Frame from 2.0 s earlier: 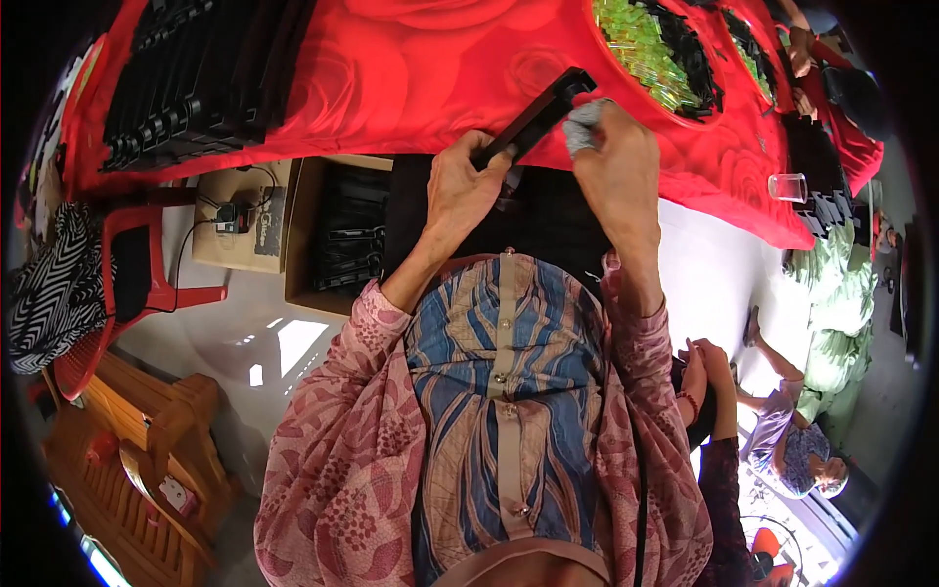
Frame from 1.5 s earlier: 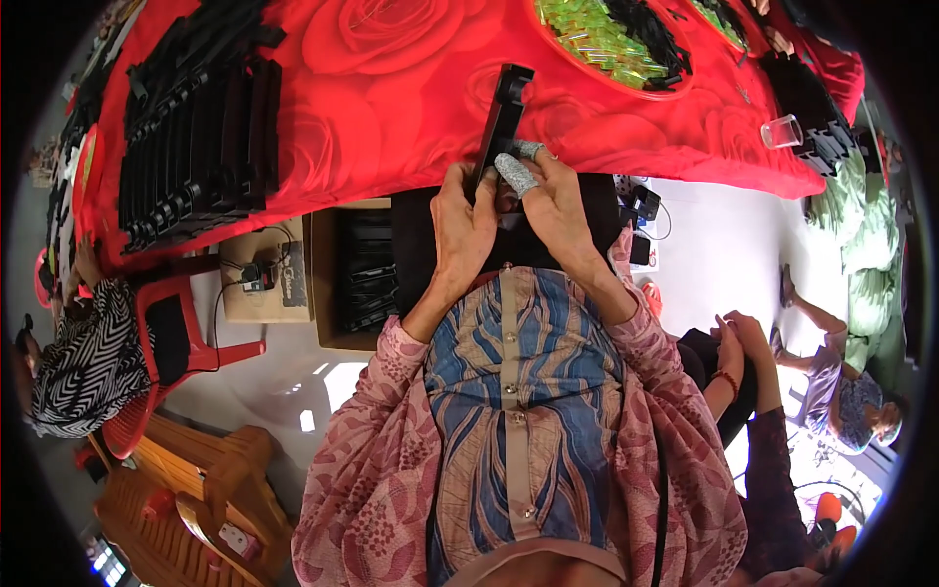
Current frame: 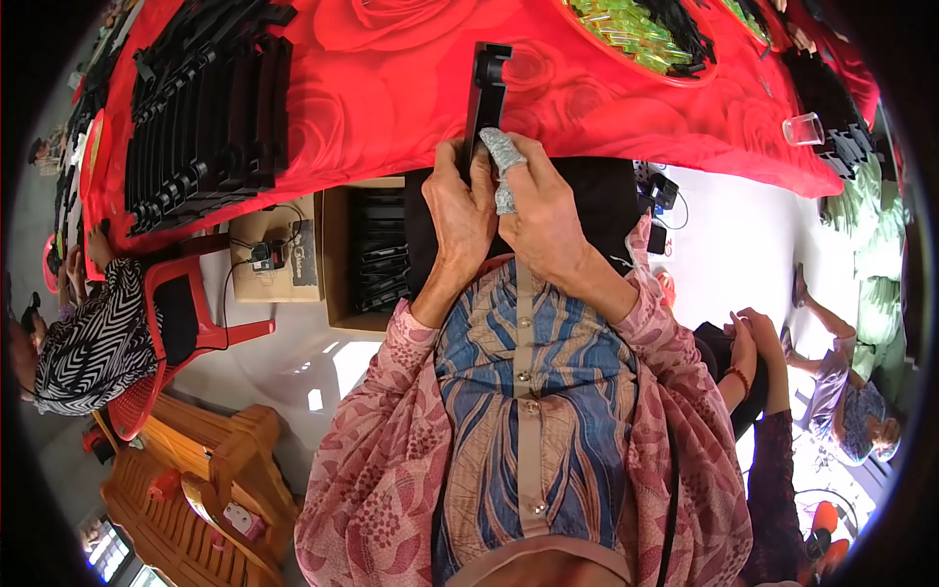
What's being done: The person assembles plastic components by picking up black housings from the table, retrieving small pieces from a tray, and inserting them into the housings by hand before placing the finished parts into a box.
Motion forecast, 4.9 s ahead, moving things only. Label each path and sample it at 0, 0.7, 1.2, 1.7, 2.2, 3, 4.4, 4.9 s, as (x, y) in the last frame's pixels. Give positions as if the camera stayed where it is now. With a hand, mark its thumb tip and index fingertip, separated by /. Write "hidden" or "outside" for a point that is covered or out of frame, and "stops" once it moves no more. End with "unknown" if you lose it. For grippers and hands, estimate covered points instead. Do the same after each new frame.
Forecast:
long black plastic housing: (481, 125) (492, 128) (491, 121) (548, 149) (550, 160) (539, 163) (550, 165) (554, 166)
left hand: (481, 150)/(478, 148) (500, 164)/(478, 167) (495, 150)/(489, 154) (532, 186)/(530, 181) (536, 180)/(529, 188) (534, 175)/(528, 205) (539, 173)/(533, 196) (539, 187)/(538, 208)
right hand: (507, 199)/(498, 147) (512, 195)/(506, 170) (523, 181)/(509, 151) (568, 63)/(530, 52) (580, 89)/(565, 81) (560, 97)/(542, 83) (571, 93)/(551, 82) (578, 103)/(561, 90)

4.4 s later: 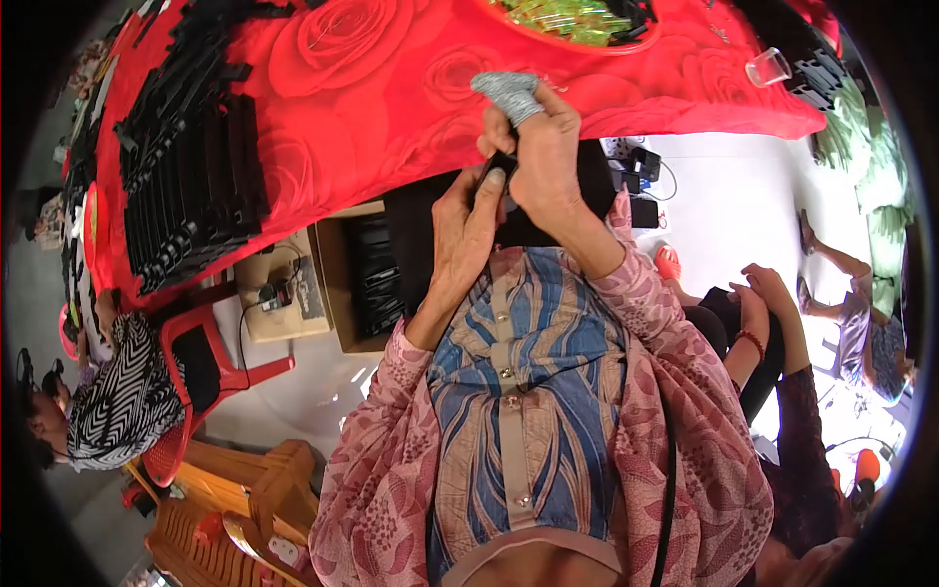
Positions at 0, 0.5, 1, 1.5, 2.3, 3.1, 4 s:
long black plastic housing: (502, 164) (507, 165) (484, 180) (487, 182) (435, 142) (450, 151) (450, 147)
left hand: (496, 175)/(498, 197) (500, 187)/(505, 208) (485, 193)/(493, 221) (488, 189)/(495, 210) (412, 151)/(454, 143) (437, 160)/(469, 160) (436, 164)/(468, 162)
right hand: (503, 92)/(481, 86) (515, 99)/(494, 91) (486, 119)/(468, 118) (488, 120)/(458, 109) (483, 167)/(473, 131) (485, 205)/(477, 181) (480, 197)/(475, 181)

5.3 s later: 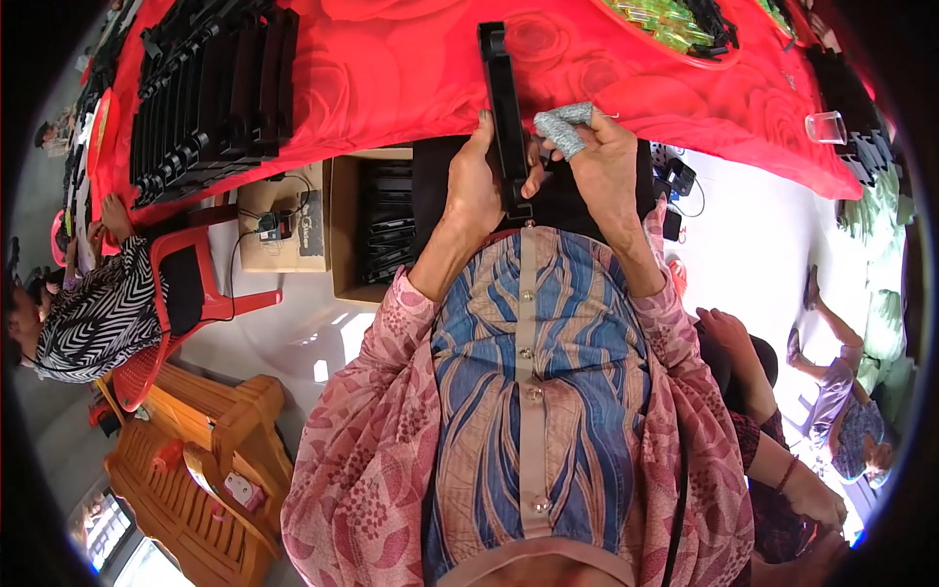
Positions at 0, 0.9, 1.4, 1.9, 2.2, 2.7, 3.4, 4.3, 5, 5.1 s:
long black plastic housing: (506, 120) (513, 115) (488, 111) (479, 142) (526, 182) (550, 137) (484, 130) (479, 132) (482, 146) (478, 145)
left hand: (476, 111)/(528, 135) (506, 114)/(521, 125) (516, 131)/(499, 121) (528, 145)/(491, 119) (559, 211)/(528, 145) (561, 187)/(549, 129) (435, 107)/(508, 98) (415, 87)/(492, 89) (420, 77)/(481, 87) (416, 77)/(479, 88)
right hand: (544, 127)/(541, 121) (543, 197)/(537, 182) (573, 184)/(564, 135) (524, 161)/(530, 126) (521, 219)/(561, 137) (532, 198)/(567, 118) (514, 202)/(528, 145) (508, 222)/(502, 170) (508, 190)/(511, 153) (522, 180)/(517, 150)

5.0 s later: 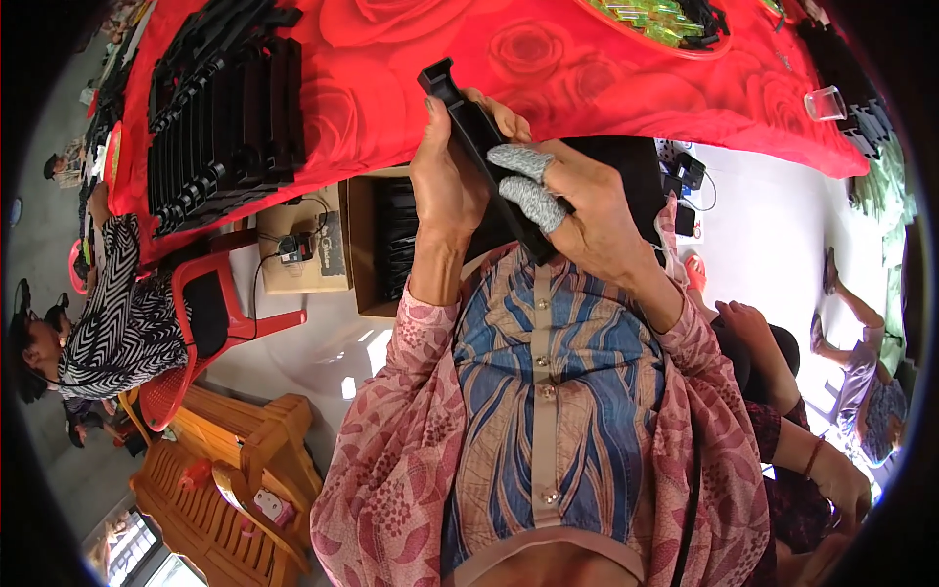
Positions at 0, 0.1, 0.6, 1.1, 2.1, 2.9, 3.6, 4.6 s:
long black plastic housing: (487, 158) (484, 157) (501, 170) (517, 172) (506, 165) (448, 174) (526, 188) (483, 144)
left hand: (422, 96)/(481, 101) (418, 97)/(479, 102) (457, 108)/(508, 105) (494, 133)/(533, 124) (473, 143)/(523, 140) (484, 183)/(466, 143) (544, 191)/(542, 157) (500, 168)/(488, 119)
right hand: (515, 199)/(516, 163) (529, 188)/(521, 160) (544, 185)/(539, 172) (557, 190)/(554, 173) (530, 188)/(525, 167) (545, 181)/(534, 158) (562, 173)/(544, 163) (627, 132)/(605, 117)

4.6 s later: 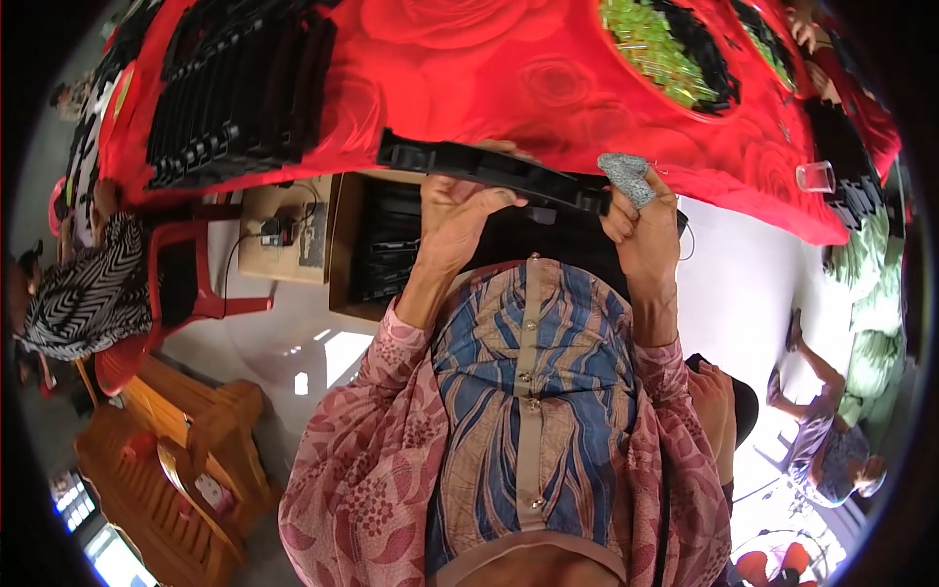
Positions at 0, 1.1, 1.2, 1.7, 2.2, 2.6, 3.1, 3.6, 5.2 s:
left hand: (510, 195)/(506, 147) (368, 285)/(361, 264) (370, 284)/(366, 266) (393, 238)/(391, 223) (372, 275)/(372, 270) (403, 242)/(394, 262) (541, 190)/(516, 212) (520, 166)/(515, 183) (506, 100)/(510, 96)
right hand: (628, 181)/(612, 164) (694, 164)/(641, 141) (656, 163)/(621, 165) (844, 258)/(841, 234) (842, 273)/(843, 242) (827, 240)/(820, 227) (835, 261)/(830, 198) (828, 247)/(814, 235) outside

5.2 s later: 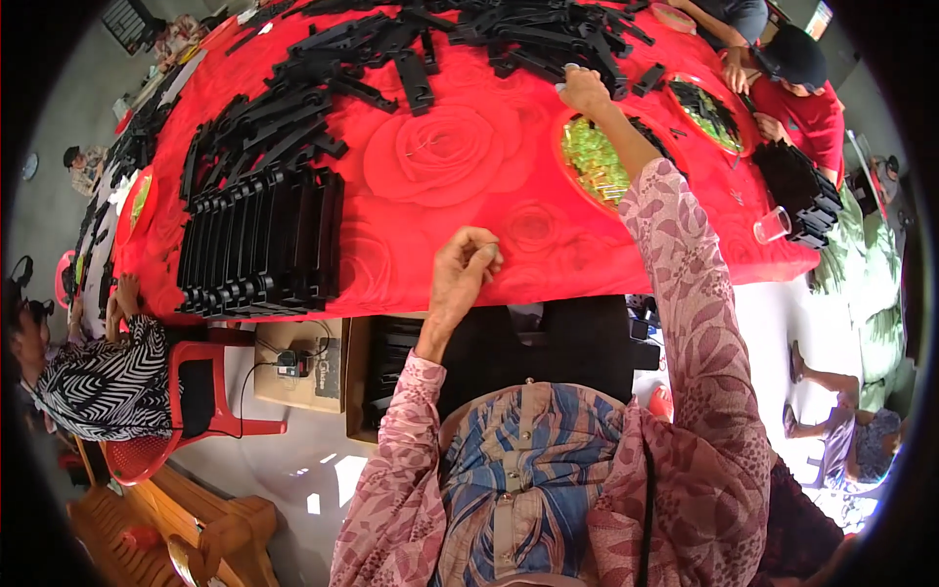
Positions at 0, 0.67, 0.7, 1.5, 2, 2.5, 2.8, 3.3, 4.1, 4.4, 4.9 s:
long black plastic housing: (537, 66) (496, 87) (492, 88) (471, 164) (509, 247) (516, 274) (517, 290) (517, 300) (523, 287) stops
left hand: (492, 247)/(495, 243) (496, 251)/(499, 253) (495, 251)/(497, 254) (464, 232)/(482, 226) (486, 236)/(526, 242) (492, 261)/(534, 258) (492, 292)/(525, 291) (495, 308)/(521, 307) (504, 297)/(521, 301) stops
right hand: (557, 87)/(570, 75) (532, 93)/(527, 79) (528, 94)/(523, 80) (506, 180)/(489, 177) (530, 278)/(509, 276) (615, 259)/(617, 248) (655, 222)/(658, 213) (634, 180)/(630, 170) (541, 279)/(542, 271) (537, 285)/(538, 276) (553, 298)/(541, 272)

